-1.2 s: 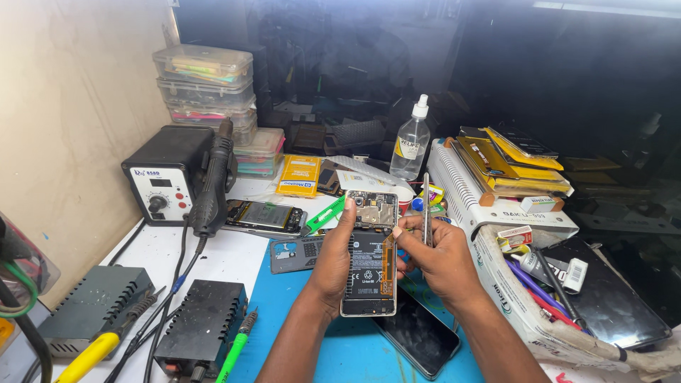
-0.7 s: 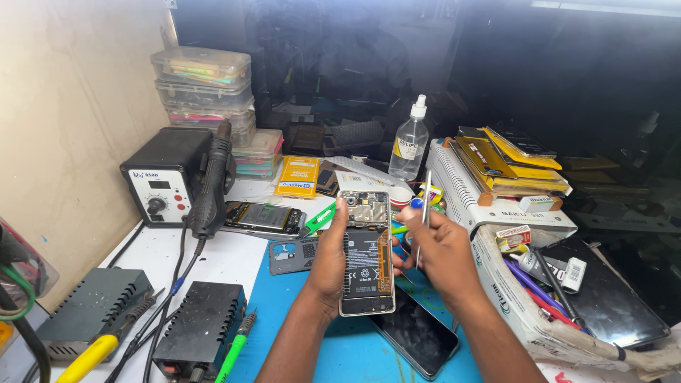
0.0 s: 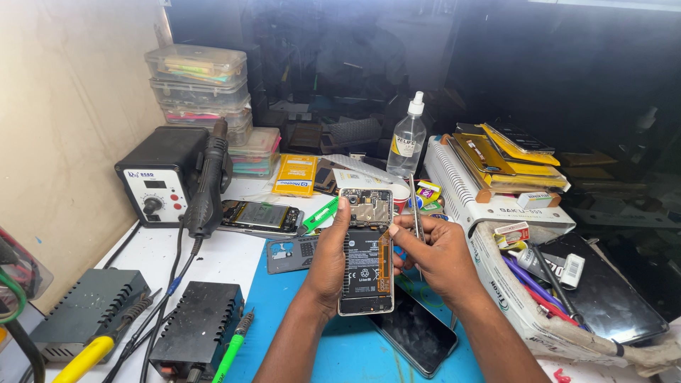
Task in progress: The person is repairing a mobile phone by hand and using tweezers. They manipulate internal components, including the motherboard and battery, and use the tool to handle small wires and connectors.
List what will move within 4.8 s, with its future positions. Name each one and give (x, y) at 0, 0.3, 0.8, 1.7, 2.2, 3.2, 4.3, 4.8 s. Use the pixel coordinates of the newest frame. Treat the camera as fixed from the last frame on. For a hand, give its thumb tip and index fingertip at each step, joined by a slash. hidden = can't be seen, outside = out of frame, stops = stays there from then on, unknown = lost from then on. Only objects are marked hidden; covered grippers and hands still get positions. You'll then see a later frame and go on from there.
metal tweezers: (416, 218) (416, 217) (416, 218) (435, 208) (442, 221) (443, 225) (444, 229) (479, 199)
left hand: (341, 198)/(393, 226) (342, 199)/(393, 227) (345, 201)/(393, 230) (332, 198)/(386, 225) (332, 198)/(391, 218) (331, 198)/(390, 220) (327, 198)/(389, 221) (332, 198)/(392, 227)
right hand: (394, 229)/(386, 225) (395, 229)/(387, 224) (396, 229)/(384, 221) (425, 209)/(423, 206) (408, 219)/(416, 212) (403, 225)/(418, 216) (404, 227)/(418, 218) (465, 195)/(446, 216)

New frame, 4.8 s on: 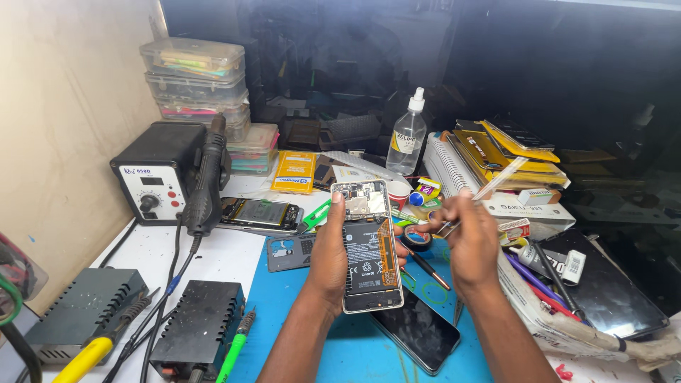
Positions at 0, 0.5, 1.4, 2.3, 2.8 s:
metal tweezers: (481, 195) (431, 215) (438, 209) (446, 208) (445, 209)
left hand: (333, 194)/(393, 223) (347, 198)/(390, 220) (355, 200)/(396, 234) (355, 201)/(397, 230) (342, 201)/(387, 227)
right hand: (467, 191)/(448, 212) (402, 223)/(394, 220) (404, 218)/(398, 228) (408, 219)/(407, 224) (413, 219)/(415, 221)

